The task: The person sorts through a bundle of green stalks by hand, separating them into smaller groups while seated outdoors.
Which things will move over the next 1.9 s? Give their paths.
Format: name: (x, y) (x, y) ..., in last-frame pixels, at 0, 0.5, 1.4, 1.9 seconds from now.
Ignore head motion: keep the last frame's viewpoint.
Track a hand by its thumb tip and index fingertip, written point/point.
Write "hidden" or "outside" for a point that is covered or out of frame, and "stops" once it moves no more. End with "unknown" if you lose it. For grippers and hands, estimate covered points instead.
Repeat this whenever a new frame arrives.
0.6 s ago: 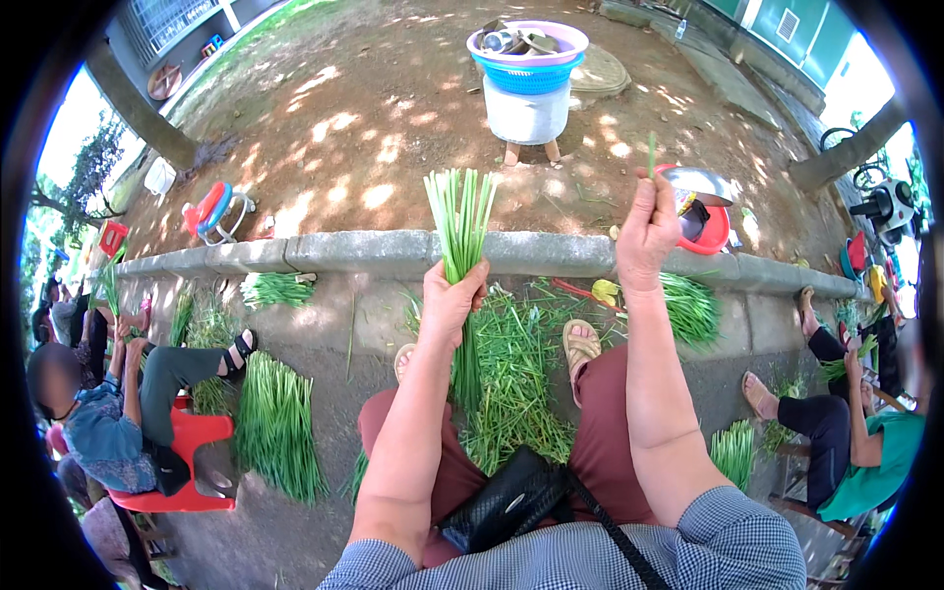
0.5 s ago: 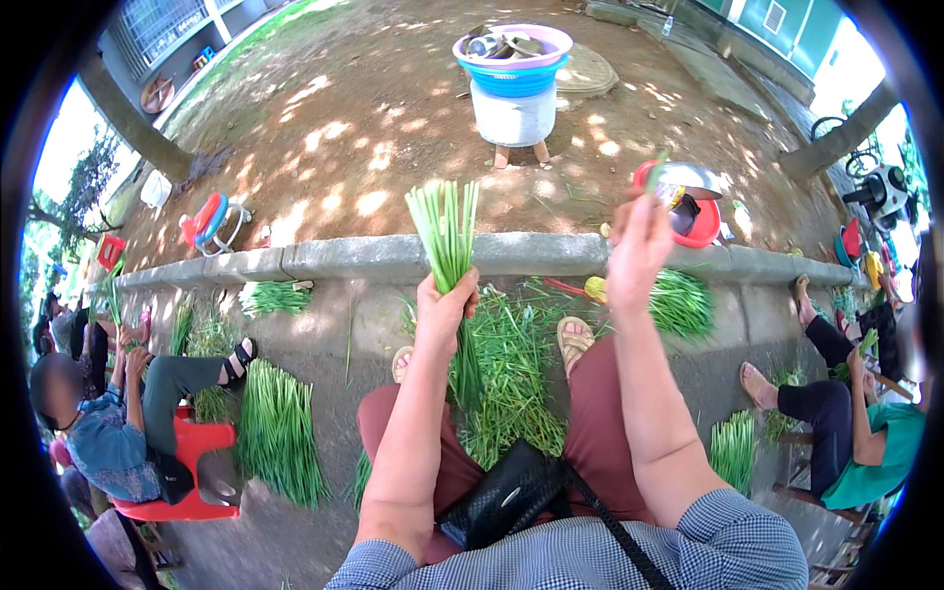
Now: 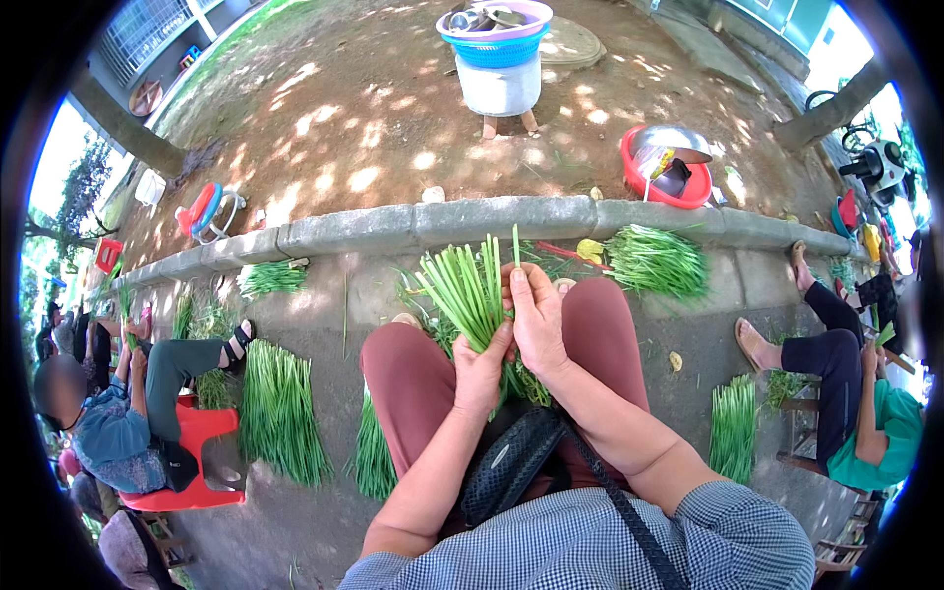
bundle of green stalks: (478, 316) (474, 353) (445, 285) (473, 286)
single green stalk: (516, 254) (528, 340) (535, 260) (495, 238)
left hand: (505, 322)/(506, 316) (498, 353)/(498, 350) (469, 284)/(469, 282) (498, 291)/(498, 288)
right hand: (513, 274)/(498, 275) (533, 355)/(524, 367) (535, 280)/(519, 282) (501, 252)/(484, 258)

